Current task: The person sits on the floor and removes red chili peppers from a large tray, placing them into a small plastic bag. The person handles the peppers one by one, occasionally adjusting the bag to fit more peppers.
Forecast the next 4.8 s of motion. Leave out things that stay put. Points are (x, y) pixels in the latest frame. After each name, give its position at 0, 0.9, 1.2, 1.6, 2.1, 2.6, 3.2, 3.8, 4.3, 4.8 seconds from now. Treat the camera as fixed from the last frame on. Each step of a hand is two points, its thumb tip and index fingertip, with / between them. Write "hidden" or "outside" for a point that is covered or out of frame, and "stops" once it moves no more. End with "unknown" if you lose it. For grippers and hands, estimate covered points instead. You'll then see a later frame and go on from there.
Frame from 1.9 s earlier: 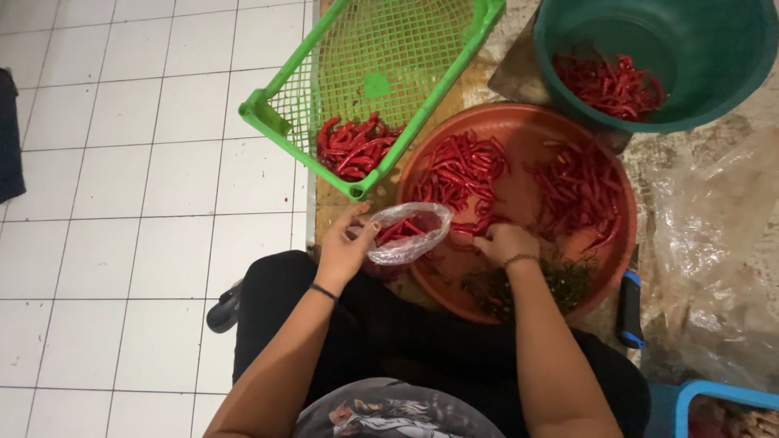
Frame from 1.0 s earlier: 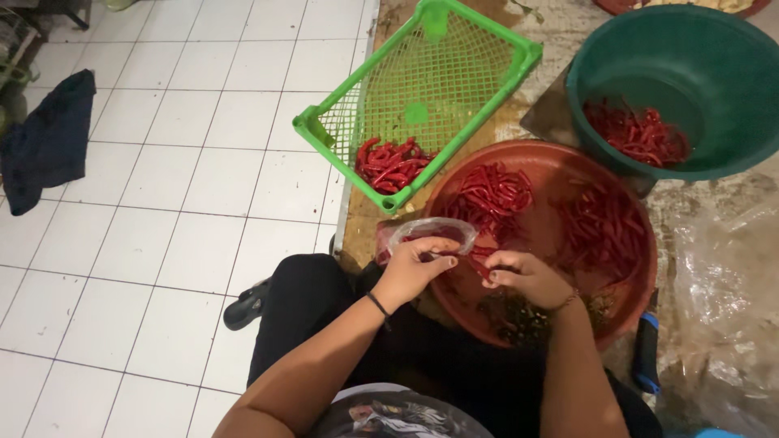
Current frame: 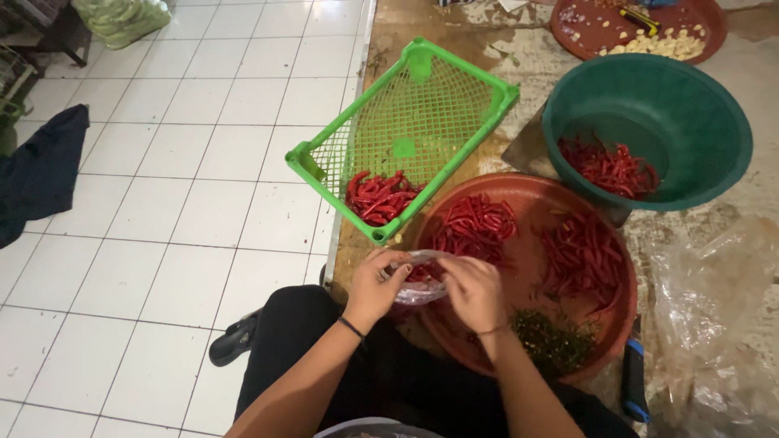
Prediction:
red chili pepper: hidden (470, 284) (484, 272) (445, 272) (419, 263) hidden hidden hidden hidden hidden
red chili pepper: hidden hidden hidden hidden (486, 276) (469, 296) (476, 293) (426, 277) (416, 280) hidden
left hand: (407, 269)/(406, 258) (408, 270)/(407, 261) (424, 283)/(423, 266) (436, 288)/(438, 275) (407, 265)/(410, 256) (403, 275)/(404, 258) (398, 277)/(392, 256) (402, 272)/(401, 256) (404, 268)/(404, 253) (407, 270)/(408, 255)
right hand: (449, 276)/(444, 261) (477, 289)/(474, 276) (489, 267)/(491, 261) (463, 274)/(459, 265) (492, 261)/(485, 255) (477, 309)/(477, 300) (484, 298)/(483, 294) (443, 284)/(443, 276) (429, 286)/(425, 277) (476, 295)/(481, 282)

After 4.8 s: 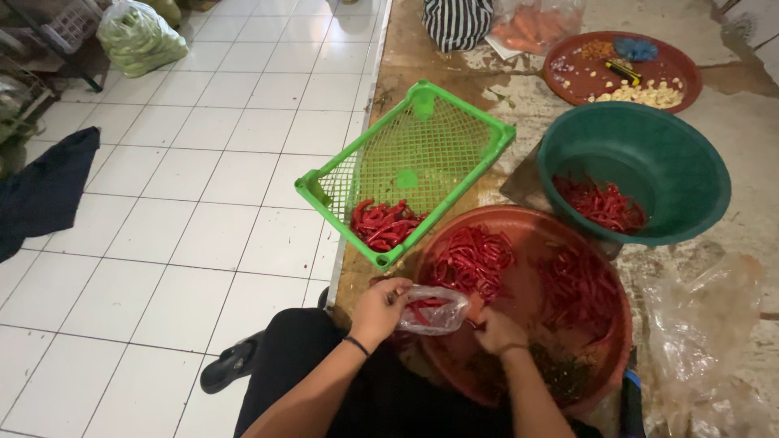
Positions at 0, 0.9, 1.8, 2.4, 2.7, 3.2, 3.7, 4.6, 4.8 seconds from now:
small clear plastic bag: (431, 310) (430, 313) (427, 313) (429, 316) (450, 332) (445, 351) (442, 342) (437, 314) (440, 316)
red chili pepper: (472, 321) (443, 311) (431, 306) hidden hidden hidden hidden hidden hidden
left hand: (406, 297)/(408, 283) (435, 308)/(436, 298) (418, 298)/(415, 271) (415, 300)/(418, 288) (429, 320)/(435, 307) (421, 350)/(432, 340) (414, 336)/(426, 324) (419, 332)/(424, 307) (421, 327)/(428, 322)
right hand: (473, 325)/(479, 312) (445, 319)/(447, 305) (453, 314)/(451, 306) (446, 344)/(448, 336) (484, 298)/(488, 273) (471, 340)/(476, 314) (491, 325)/(494, 316) (479, 328)/(491, 325) (484, 328)/(493, 323)

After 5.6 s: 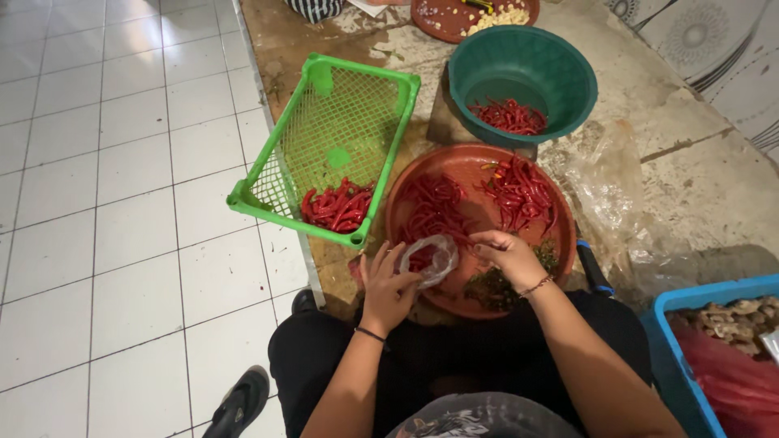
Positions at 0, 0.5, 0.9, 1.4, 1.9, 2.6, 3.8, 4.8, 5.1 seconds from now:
small clear plastic bag: (426, 262) (427, 261) (428, 261) (429, 268) (422, 277) (407, 277) stops
red chili pepper: (466, 242) (497, 226) (477, 244) (448, 236) hidden hidden hidden hidden hidden
red chili pepper: hidden hidden hidden hidden (469, 258) (466, 246) (497, 231) hidden hidden
red chili pepper: hidden hidden hidden hidden hidden hidden hidden (451, 232) (415, 248)
left hand: (413, 281)/(418, 281) (414, 282)/(418, 280) (416, 284)/(421, 281) (417, 294)/(422, 287) (405, 305)/(406, 278) (386, 288)/(381, 272) (384, 293)/(380, 274) (383, 295)/(379, 276) (383, 277)/(380, 266)
right hand: (479, 248)/(470, 238) (502, 242)/(501, 229) (491, 240)/(485, 244) (455, 240)/(453, 228) (466, 246)/(473, 242) (470, 242)/(468, 243) (499, 225)/(501, 220) (463, 231)/(460, 222) (431, 244)/(424, 239)

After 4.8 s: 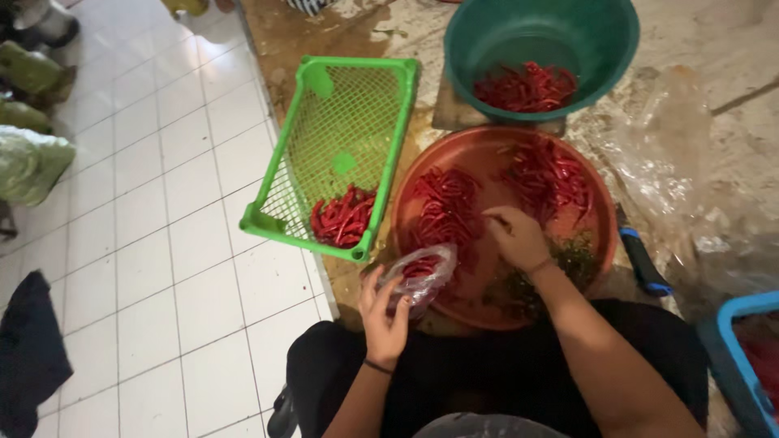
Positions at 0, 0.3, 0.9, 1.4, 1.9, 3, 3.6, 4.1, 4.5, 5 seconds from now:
small clear plastic bag: (420, 276) (424, 274) (423, 278) (424, 285) (420, 285) (425, 289) (426, 287) (418, 282) (408, 281) (412, 290)
red chili pepper: (477, 223) (433, 247) hidden hidden hidden hidden hidden hidden hidden hidden
red chili pepper: hidden hidden hidden hidden (477, 218) (439, 252) hidden hidden hidden hidden
long red chili pepper: hidden hidden hidden hidden hidden hidden (442, 221) (489, 223) (568, 194) (591, 172)
left hand: (405, 297)/(399, 279) (403, 280)/(399, 269) (417, 308)/(411, 287) (409, 311)/(408, 297) (402, 308)/(402, 295) (408, 309)/(405, 290) (409, 310)/(406, 299) (407, 305)/(404, 290) (396, 308)/(392, 290) (397, 320)/(396, 303)
right hand: (490, 221)/(488, 210) (449, 243)/(442, 237) (485, 217)/(483, 205) (461, 259)/(454, 243) (490, 217)/(478, 216) (458, 246)/(451, 244) (447, 222)/(448, 213) (498, 213)/(493, 211) (547, 189)/(555, 181) (510, 202)/(507, 192)

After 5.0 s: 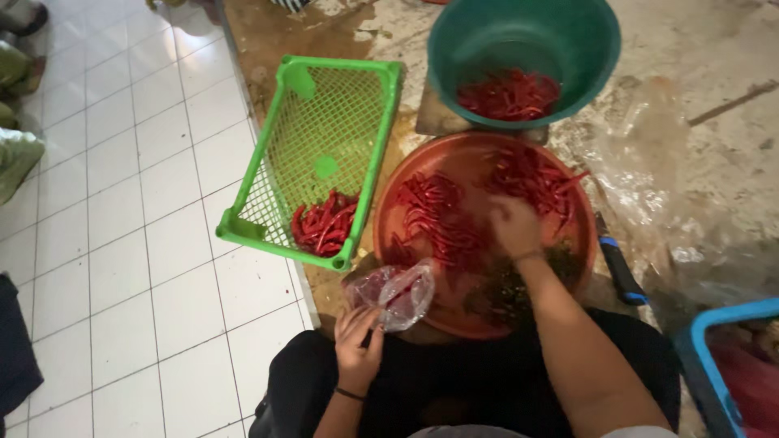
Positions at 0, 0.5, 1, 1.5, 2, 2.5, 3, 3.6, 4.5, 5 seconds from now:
small clear plastic bag: (396, 296) (412, 296) (415, 289) (411, 283) (400, 289) (423, 290) (435, 292) (410, 288) (398, 292) (401, 291)
red chili pepper: hidden hidden (471, 217) (465, 237) (411, 287) hidden hidden hidden hidden hidden
red chili pepper: hidden hidden hidden hidden hidden hidden hidden hidden (438, 236) (414, 251)
left hand: (380, 326)/(379, 309) (394, 324)/(395, 312) (401, 315)/(402, 301) (401, 309)/(400, 294) (401, 310)/(395, 288) (406, 315)/(398, 294) (415, 315)/(408, 293) (388, 318)/(380, 297) (397, 323)/(399, 315) (402, 323)/(404, 317)
right hand: (494, 207)/(491, 197) (428, 232)/(421, 229) (472, 210)/(469, 212) (473, 242)/(461, 228) (418, 292)/(407, 277) (448, 218)/(445, 187) (450, 223)/(441, 202) (496, 238)/(488, 222) (453, 235)/(452, 230) (441, 245)/(437, 238)

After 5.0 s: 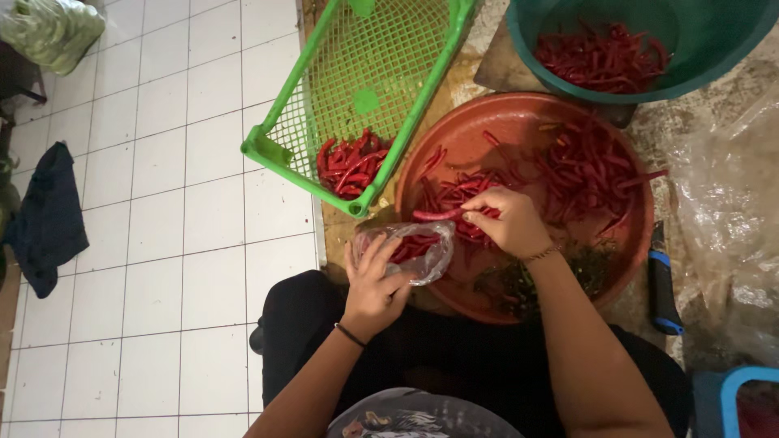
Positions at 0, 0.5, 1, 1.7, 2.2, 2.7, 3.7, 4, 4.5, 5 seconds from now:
small clear plastic bag: (414, 252) (409, 254) (418, 248) (427, 239) (424, 245) (421, 245) (427, 247) (420, 251) (431, 249) (432, 247)
red chili pepper: (438, 214) (413, 245) hidden hidden hidden hidden hidden hidden hidden hidden
red chili pepper: hidden hidden hidden (479, 178) (432, 236) (422, 244) (443, 233) (415, 242) hidden hidden
red chili pepper: hidden hidden hidden hidden hidden hidden hidden hidden (498, 211) (453, 215)
left hand: (408, 283)/(411, 278) (410, 285)/(414, 279) (415, 281)/(417, 277) (427, 269)/(421, 236) (420, 243)/(417, 228) (425, 257)/(415, 223) (401, 244)/(401, 215) (400, 244)/(396, 214) (403, 248)/(398, 218) (407, 245)/(403, 215)
right hand: (469, 215)/(467, 206) (432, 256)/(429, 249) (479, 227)/(473, 215) (499, 186)/(496, 176) (456, 234)/(447, 229) (449, 248)/(442, 239) (467, 224)/(455, 219) (436, 252)/(426, 235) (511, 209)/(511, 203) (475, 216)/(477, 211)

